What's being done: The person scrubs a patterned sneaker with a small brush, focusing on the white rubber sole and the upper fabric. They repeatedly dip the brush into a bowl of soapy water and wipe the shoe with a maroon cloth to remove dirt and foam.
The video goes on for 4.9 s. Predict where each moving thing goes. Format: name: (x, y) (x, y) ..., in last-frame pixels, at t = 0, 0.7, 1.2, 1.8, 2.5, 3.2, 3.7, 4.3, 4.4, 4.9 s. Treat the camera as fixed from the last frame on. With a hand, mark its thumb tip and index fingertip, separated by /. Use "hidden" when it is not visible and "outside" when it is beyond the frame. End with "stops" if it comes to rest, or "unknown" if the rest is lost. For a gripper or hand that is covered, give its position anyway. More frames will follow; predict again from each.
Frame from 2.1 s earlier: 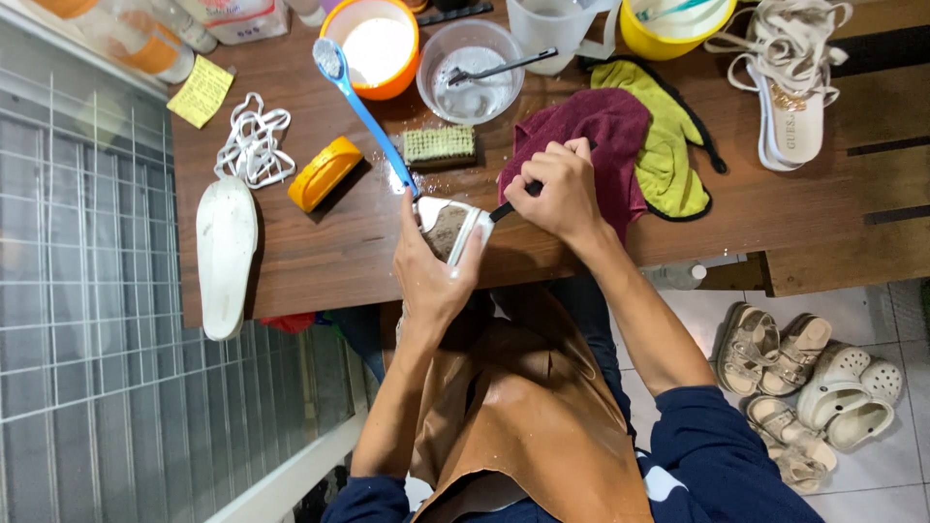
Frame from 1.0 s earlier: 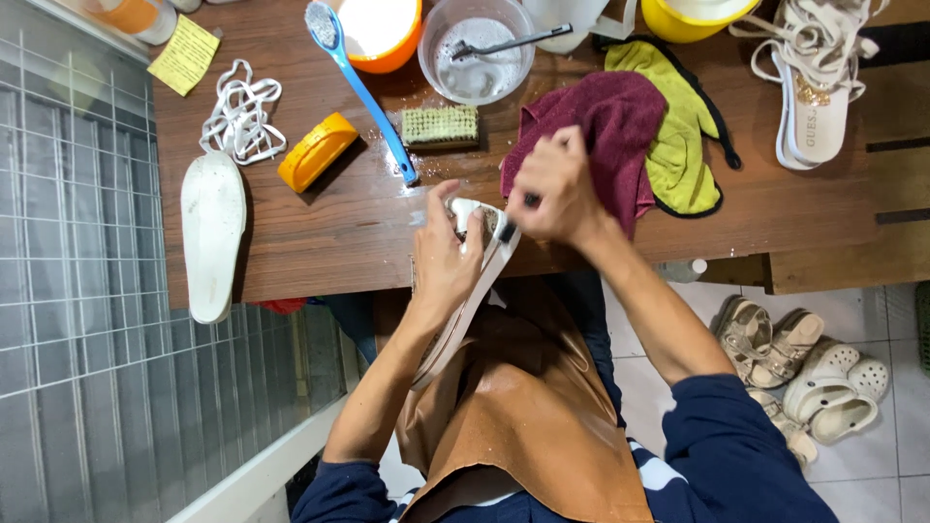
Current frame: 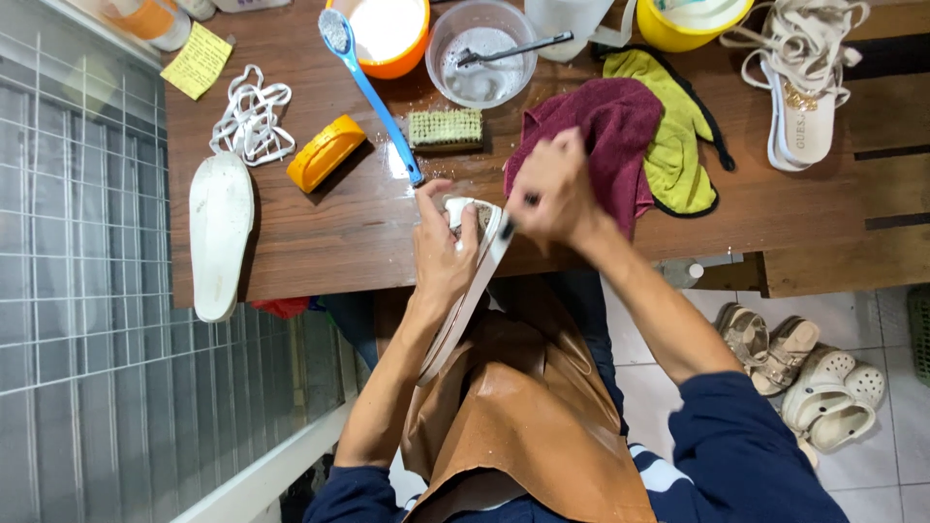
beige patterned sneaker with white sole: (465, 282) (466, 282) (465, 283) (467, 280) (463, 283) (458, 253) stops
small black toothbrush: (535, 192) (549, 188) (542, 193) (526, 211) (537, 202) (543, 139) (543, 135) (522, 174) (540, 148) (528, 153)
left hand: (468, 207)/(451, 182) (469, 211)/(448, 189) (470, 212)/(446, 192) (471, 222)/(446, 204) (464, 219)/(437, 204) (465, 157)/(439, 143) stops
right hand: (518, 186)/(531, 197) (532, 179)/(548, 191) (527, 184)/(541, 198) (508, 208)/(521, 222) (518, 193)/(535, 209) (524, 139)/(538, 148) (522, 137)/(535, 147) (503, 174)/(517, 184) (521, 143)/(533, 157) (515, 148)/(528, 163)

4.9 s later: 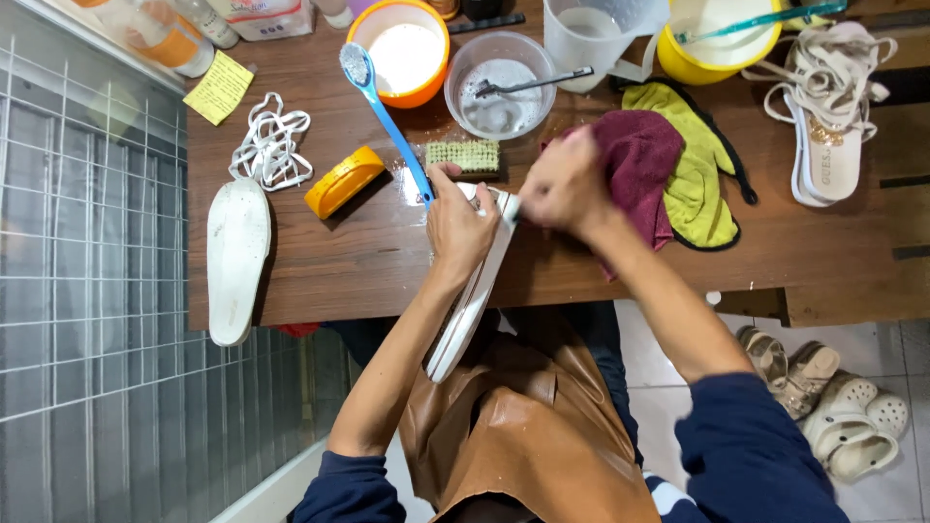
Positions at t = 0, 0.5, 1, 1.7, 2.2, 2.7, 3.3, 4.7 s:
small black toothbrush: (546, 183) (550, 184) (552, 176) (552, 186) (568, 132) (543, 101) (563, 172) (534, 214)
left hand: (482, 187)/(459, 172) (482, 186)/(457, 172) (487, 187)/(464, 171) (492, 190)/(470, 172) (494, 192)/(457, 171) (481, 243)/(470, 254) (486, 201)/(461, 228) (481, 204)/(478, 221)
right hand: (533, 178)/(547, 193) (532, 180)/(542, 196) (533, 177)/(543, 186) (535, 181)/(549, 194) (555, 116)/(565, 126) (511, 102)/(527, 102) (536, 161)/(557, 178) (500, 220)/(522, 233)

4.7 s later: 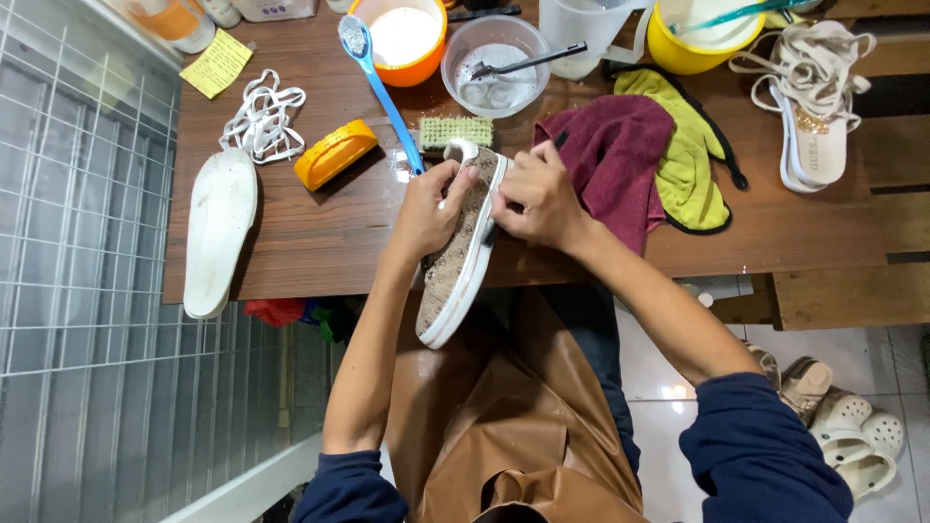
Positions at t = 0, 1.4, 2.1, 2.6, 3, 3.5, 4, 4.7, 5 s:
small black toothbrush: (526, 186) (532, 195) (551, 180) (558, 160) (529, 179) (545, 171) (548, 193) (545, 211) (537, 209)
left hand: (472, 170)/(469, 190) (474, 294)/(453, 272) (470, 294)/(451, 272) (465, 294)/(448, 273) (466, 297)/(453, 275) (465, 295)/(451, 274) stops
right hand: (491, 192)/(514, 206) (503, 187)/(510, 206) (525, 165)/(527, 187) (530, 146)/(535, 169) (500, 176)/(510, 193) (520, 162)/(529, 185) (523, 181)/(527, 205) (516, 197)/(524, 223) (508, 199)/(523, 224)

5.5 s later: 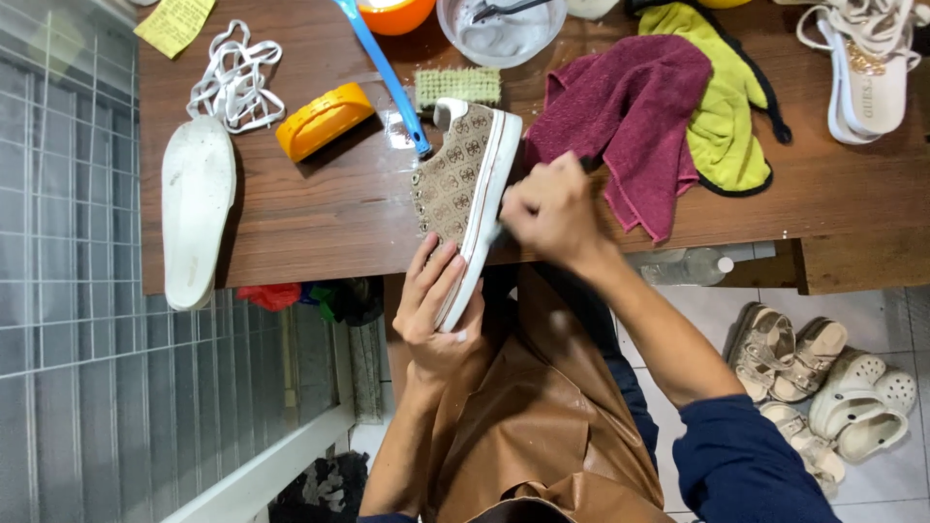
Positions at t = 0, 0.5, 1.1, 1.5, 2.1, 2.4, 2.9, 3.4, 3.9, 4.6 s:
beige patterned sneaker with white sole: (464, 206) (459, 208) (466, 212) (467, 205) (494, 201) (492, 200) (483, 200) (475, 206) (469, 204) (463, 204)
small black toothbrush: (543, 200) (548, 195) (550, 17) (597, 52) (586, 181) (581, 208) (578, 201) (569, 204) (564, 202) (541, 241)
left hand: (480, 276)/(465, 258) (480, 278)/(462, 259) (481, 298)/(445, 273) (483, 282)/(449, 267) (527, 293)/(505, 263) (523, 291)/(504, 262) (518, 283)/(491, 260) (505, 283)/(474, 264) (496, 280)/(461, 264) (492, 283)/(455, 264)
right hand: (504, 190)/(521, 216) (519, 180)/(533, 207) (533, 32)/(525, 4) (563, 51)/(548, 43) (532, 182)/(564, 200) (528, 206)/(556, 221) (534, 190)/(555, 213) (525, 190)/(544, 220) (523, 183)/(543, 218) (497, 225)/(520, 262)

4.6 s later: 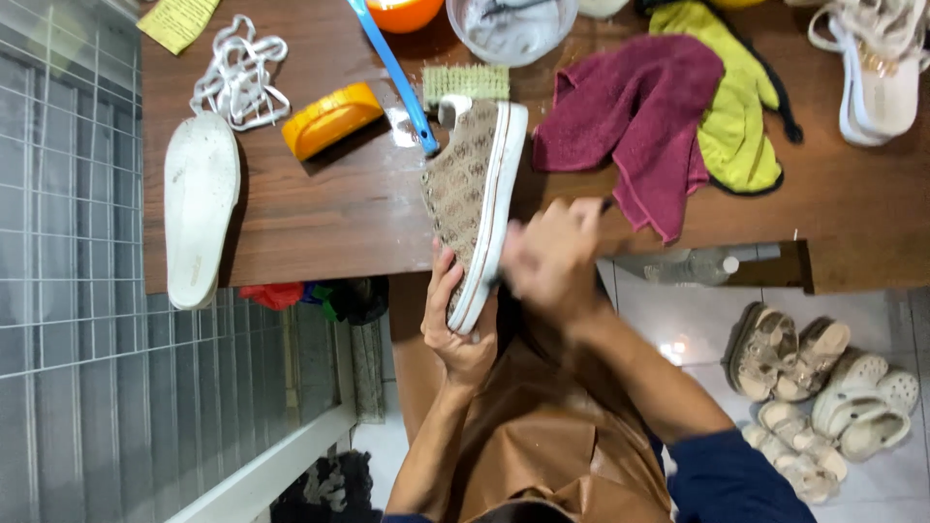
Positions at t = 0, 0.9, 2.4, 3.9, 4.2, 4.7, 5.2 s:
beige patterned sneaker with white sole: (471, 205) (472, 205) (478, 206) (502, 192) (509, 182) (520, 181) (521, 184)
small black toothbrush: (549, 243) (560, 221) (562, 220) (593, 204) (613, 181) (636, 187) (625, 181)
left hand: (500, 284)/(462, 265) (498, 283)/(464, 269) (498, 284)/(462, 265) (516, 273)/(496, 247) (525, 262)/(513, 231) (547, 257)/(532, 225) (543, 260)/(527, 225)
right hand: (505, 226)/(528, 263) (517, 202)/(538, 238) (521, 197)/(543, 228) (546, 184)/(569, 215) (564, 167)/(585, 196) (588, 169)/(608, 207) (584, 162)/(604, 203)

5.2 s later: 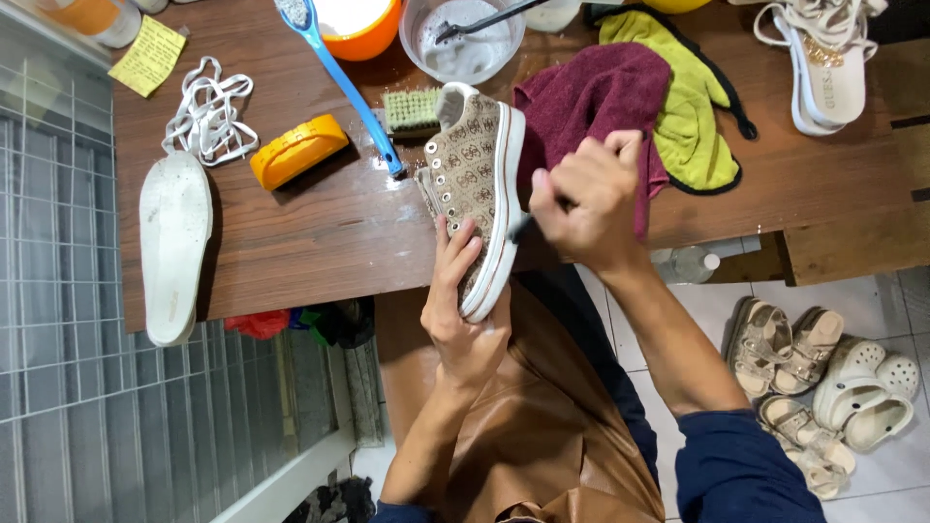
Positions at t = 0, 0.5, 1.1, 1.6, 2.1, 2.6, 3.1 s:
beige patterned sneaker with white sole: (474, 199) (443, 224) (456, 212) (500, 215) (508, 215) (500, 217) (512, 216)
small black toothbrush: (577, 189) (542, 59) (547, 13) (604, 245) (624, 232) (614, 225) (661, 220)
left hand: (504, 271)/(481, 239) (458, 283)/(402, 269) (490, 270)/(450, 239) (551, 295)/(532, 261) (563, 285)/(544, 256) (555, 284)/(532, 255) (560, 285)/(551, 249)
right hand: (536, 173)/(561, 211) (500, 50)/(511, 58) (522, 30)/(516, 34) (549, 232)/(565, 243) (556, 242)/(582, 262) (556, 214)/(581, 233) (594, 209)/(620, 244)

